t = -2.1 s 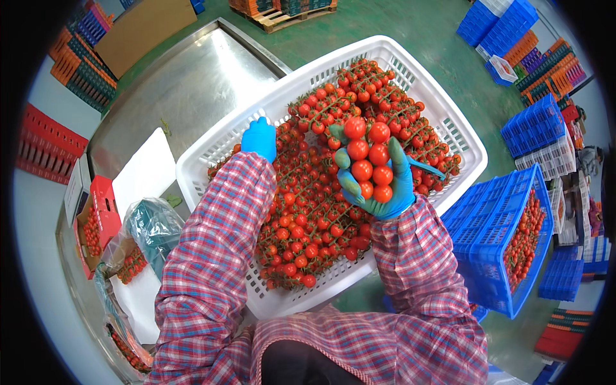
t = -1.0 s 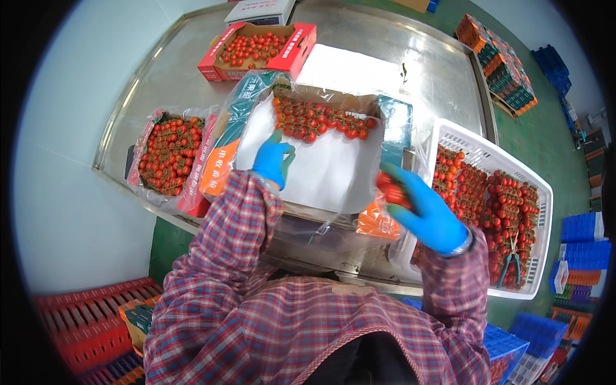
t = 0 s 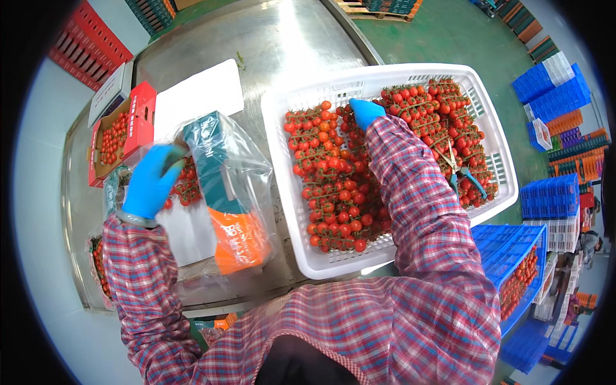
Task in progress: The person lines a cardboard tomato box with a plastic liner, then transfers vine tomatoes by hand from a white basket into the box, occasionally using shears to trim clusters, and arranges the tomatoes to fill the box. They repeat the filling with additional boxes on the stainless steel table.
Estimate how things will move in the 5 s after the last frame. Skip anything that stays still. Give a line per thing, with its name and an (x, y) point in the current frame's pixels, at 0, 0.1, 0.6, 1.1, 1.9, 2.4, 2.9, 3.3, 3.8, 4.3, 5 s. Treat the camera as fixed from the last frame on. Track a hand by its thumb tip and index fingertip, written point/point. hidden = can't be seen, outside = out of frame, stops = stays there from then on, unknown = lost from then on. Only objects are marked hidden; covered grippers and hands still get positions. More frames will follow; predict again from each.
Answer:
vine tomato cluster: (348, 117) (352, 113) (471, 146) (458, 165) (159, 286) (169, 231) hidden hidden hidden (190, 238) (190, 238)
vine tomato cluster: hidden hidden (368, 117) (387, 130) (174, 241) (179, 216) (176, 223) (172, 230) (167, 242) stops
vine tomato cluster: hidden hidden hidden hidden hidden hidden (312, 109) (298, 72) (342, 234) (345, 263) (455, 206)
left hand: (180, 169)/(180, 160) (244, 153)/(247, 141) (357, 124)/(353, 115) (361, 118)/(396, 107) (167, 245)/(170, 232) (183, 229)/(171, 214) (192, 217)/(187, 191) (183, 198)/(185, 171) (329, 246)/(338, 209) (330, 268)/(341, 231) (316, 137)/(326, 122)
right hand: (357, 109)/(354, 107) (361, 108)/(356, 103) (479, 135)/(456, 123) (475, 140)/(440, 133) (203, 268)/(190, 210) (195, 212)/(196, 209) (297, 120)/(300, 118) (306, 86)/(308, 79) (355, 256)/(363, 220) (373, 294)/(378, 249) (468, 209)/(457, 184)

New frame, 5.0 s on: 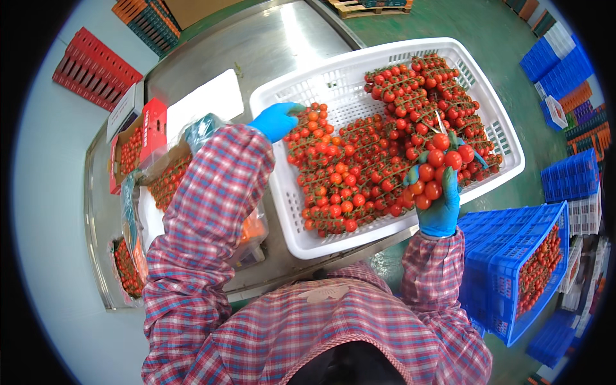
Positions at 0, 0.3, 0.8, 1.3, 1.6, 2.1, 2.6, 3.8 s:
vine tomato cluster: (435, 171) (438, 154) (435, 162) (378, 214) (227, 235) (206, 220) hidden hidden
vine tomato cluster: hidden (366, 123) (357, 110) (211, 225) (186, 251) hidden hidden (184, 234)
left hand: (298, 124)/(308, 111) (355, 130)/(360, 114) (351, 111)/(366, 108) (209, 239)/(205, 209) (186, 260)/(182, 248) (196, 241)/(188, 224) (224, 181)/(231, 169) (370, 170)/(376, 156)
right hand: (448, 171)/(436, 149) (460, 151)/(434, 139) (464, 156)/(430, 135) (427, 197)/(387, 169) (234, 242)/(225, 190) (206, 225)/(210, 225) (270, 203)/(264, 183) (390, 110)/(386, 96)

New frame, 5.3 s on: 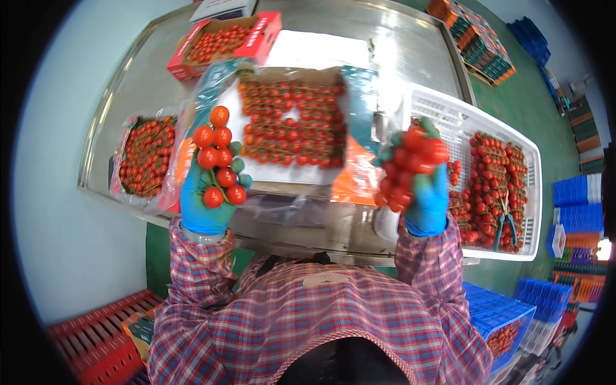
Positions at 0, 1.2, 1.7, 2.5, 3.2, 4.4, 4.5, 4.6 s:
vine tomato cluster: (218, 157) (148, 204) (126, 194) (164, 134) (159, 121) hidden hidden hidden
small vine tomato cluster: hidden hidden hidden hidden hidden (440, 148) (432, 147) (376, 143)
left hand: (196, 157)/(222, 141) (142, 196)/(154, 186) (128, 195)/(136, 181) (181, 154)/(181, 134) (177, 152)/(179, 134) (248, 150)/(263, 119) (263, 160)/(280, 130) (274, 180)/(295, 147)
right hand: (411, 181)/(412, 129) (174, 228)/(168, 215) (176, 183)/(172, 161) (198, 139)/(205, 119) (167, 148)/(176, 126) (454, 145)/(441, 123) (445, 146)/(431, 122) (396, 144)/(383, 113)

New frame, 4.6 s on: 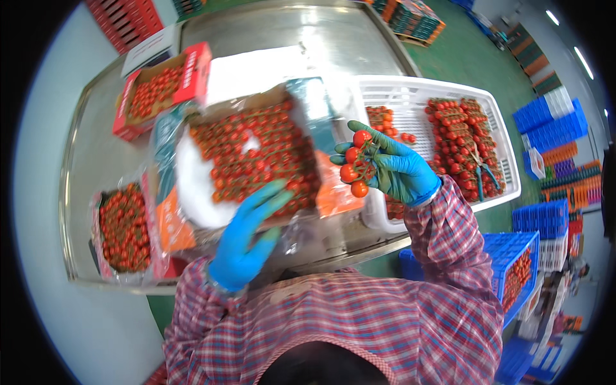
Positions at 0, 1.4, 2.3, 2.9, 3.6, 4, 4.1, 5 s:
vine tomato cluster: hidden hidden (364, 129) (392, 161) (299, 236) (254, 227) (235, 212) (242, 214)
left hand: (272, 235)/(281, 196) (158, 199)/(155, 183) (125, 224)/(122, 208) (304, 217)/(305, 173) (249, 222)/(304, 213) (194, 267)/(226, 251) (173, 271)/(193, 248) (246, 216)/(239, 200)
right hand: (377, 160)/(352, 130) (181, 266)/(171, 252) (374, 132)/(370, 128) (410, 152)/(410, 150) (338, 252)/(320, 237) (259, 244)/(241, 214) (243, 229)/(232, 201) (396, 144)/(385, 136)

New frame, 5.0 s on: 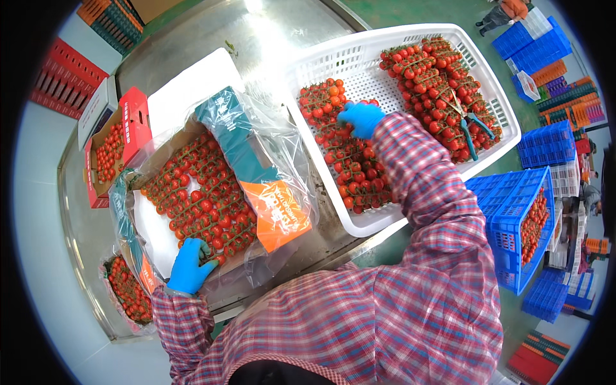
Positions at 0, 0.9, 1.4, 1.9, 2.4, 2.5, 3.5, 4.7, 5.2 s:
vine tomato cluster: (337, 130) (300, 179) (256, 245) (266, 287) (190, 226) (171, 195) (164, 188) stops
vine tomato cluster: hidden hidden hidden hidden hidden hidden (375, 76) (424, 148) (208, 162)
vine tomato cluster: hidden hidden hidden hidden hidden hidden hidden (237, 205) (207, 165)
left hand: (217, 265)/(205, 254) (290, 259)/(267, 203) (213, 270)/(242, 245) (229, 313)/(253, 294) (200, 329)/(220, 313) (200, 335)/(217, 316) (341, 149)/(344, 133) (203, 238)/(219, 227) (185, 202)/(163, 187)
right hand: (357, 129)/(342, 122) (337, 185)/(328, 166) (354, 290)/(337, 278) (303, 331)/(279, 331) (196, 242)/(169, 232) (178, 205)/(163, 193) (380, 73)/(367, 64) (451, 142)/(397, 132) (212, 183)/(205, 167)

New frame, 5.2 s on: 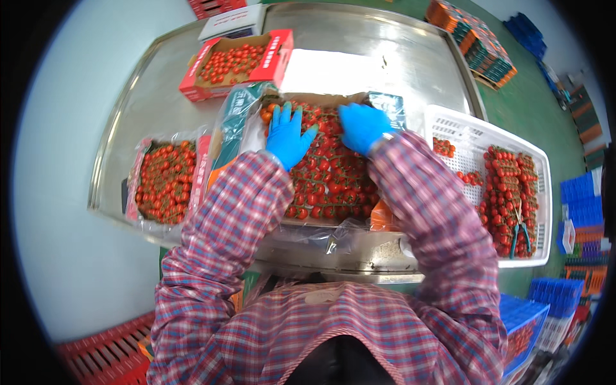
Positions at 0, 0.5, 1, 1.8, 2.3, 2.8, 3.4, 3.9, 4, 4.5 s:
vine tomato cluster: (306, 125) (278, 125) (278, 125) (278, 125) (278, 125) hidden hidden hidden hidden hidden
vine tomato cluster: (444, 147) (433, 131) (434, 131) (512, 202) (473, 195) (332, 143) (338, 126) hidden hidden hidden
vine tomato cluster: hidden hidden (462, 175) (478, 171) (319, 186) (303, 154) (310, 128) hidden hidden hidden
vine tomato cluster: hidden hidden hidden hidden hidden hidden (421, 187) (509, 160) (525, 182) (515, 233)
left hand: (312, 131)/(295, 107) (304, 120)/(306, 96) (418, 144)/(426, 131) (484, 169)/(480, 168) (312, 184)/(313, 167) (315, 176)/(311, 135) (310, 164)/(315, 120) (454, 193)/(457, 185) (455, 192)/(457, 184) (455, 187)/(455, 179)
right hand: (346, 134)/(347, 119) (446, 135)/(444, 130) (438, 138)/(441, 128) (532, 191)/(518, 180) (499, 183)/(467, 165) (335, 140)/(324, 124) (430, 185)/(424, 176) (521, 160)/(511, 145) (534, 177)/(521, 163) (529, 233)/(519, 213)

